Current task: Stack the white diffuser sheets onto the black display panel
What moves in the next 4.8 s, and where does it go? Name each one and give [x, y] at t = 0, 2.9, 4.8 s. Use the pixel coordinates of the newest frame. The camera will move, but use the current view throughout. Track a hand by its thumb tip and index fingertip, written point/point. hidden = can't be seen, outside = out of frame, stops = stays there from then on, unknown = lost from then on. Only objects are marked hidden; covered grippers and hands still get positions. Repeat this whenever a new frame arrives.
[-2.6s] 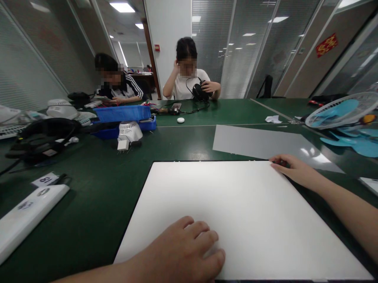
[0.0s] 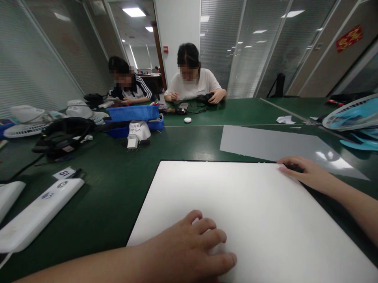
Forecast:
translucent gray diffuser sheet: [281, 147] [284, 143] [246, 178]
left hand: [223, 281]/[232, 259] [220, 258]/[226, 247] [218, 277]/[233, 256]
right hand: [279, 168]/[277, 166] [314, 128]/[333, 126] [297, 163]/[299, 161]

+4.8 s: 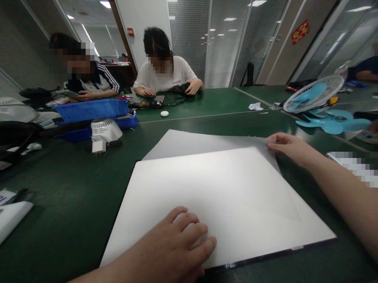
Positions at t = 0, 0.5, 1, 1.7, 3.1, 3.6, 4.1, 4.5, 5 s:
translucent gray diffuser sheet: [224, 165] [216, 176] [211, 194] [212, 199] [208, 200] [208, 199] [209, 199] [211, 199] [212, 198]
left hand: [202, 268]/[214, 243] [205, 264]/[214, 247] [203, 269]/[212, 245] [205, 267]/[210, 242] [206, 263]/[211, 245] [207, 262]/[211, 242] [205, 266]/[211, 244] [157, 173]/[161, 166] [150, 166]/[150, 163]
right hand: [265, 145]/[267, 143] [266, 143]/[267, 139] [256, 148]/[254, 147] [254, 152]/[250, 144] [251, 152]/[248, 149] stops

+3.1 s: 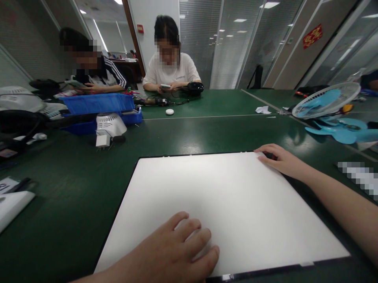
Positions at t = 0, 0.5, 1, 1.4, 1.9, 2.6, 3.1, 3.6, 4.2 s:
translucent gray diffuser sheet: [210, 203] [210, 202] [211, 202] [215, 203] [216, 202] [217, 203] [217, 202] [217, 204] [216, 201]
left hand: [209, 273]/[215, 253] [210, 271]/[215, 250] [208, 275]/[215, 252] [161, 172]/[165, 165] [153, 164]/[154, 161] [153, 165]/[158, 159] [158, 161]/[161, 159] [158, 163]/[162, 159] [156, 159]/[159, 158]
right hand: [259, 157]/[254, 154] [257, 157]/[254, 154] [258, 158]/[254, 154] [258, 158]/[253, 154] [258, 158]/[253, 153] [258, 158]/[254, 154] [253, 156]/[252, 155] [251, 158]/[247, 154] [251, 157]/[248, 151]

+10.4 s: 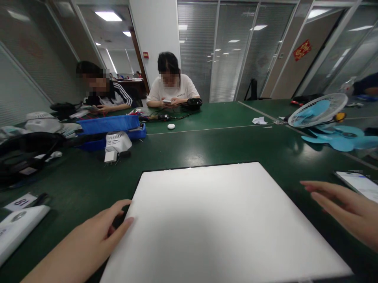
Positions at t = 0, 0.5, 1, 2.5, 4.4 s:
black display panel: [213, 216] [213, 214] [212, 216] [212, 219] outside
left hand: [134, 215]/[133, 205] [124, 216]/[126, 206] [133, 215]/[131, 208] [129, 211]/[128, 202] outside/[181, 251]

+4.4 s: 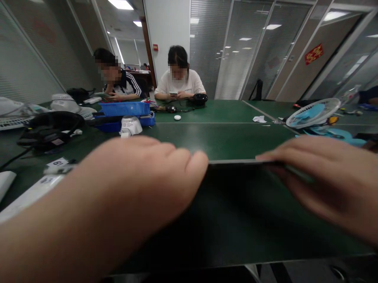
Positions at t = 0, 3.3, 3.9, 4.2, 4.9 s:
black display panel: [227, 204] [251, 125] [204, 167] [202, 192] [200, 193]
left hand: [184, 174]/[191, 167] [206, 140]/[205, 128] [173, 148]/[170, 146] [152, 150]/[153, 148] [154, 153]/[154, 153]
right hand: [285, 171]/[260, 158] [261, 98]/[273, 102] [226, 161]/[239, 170] unknown

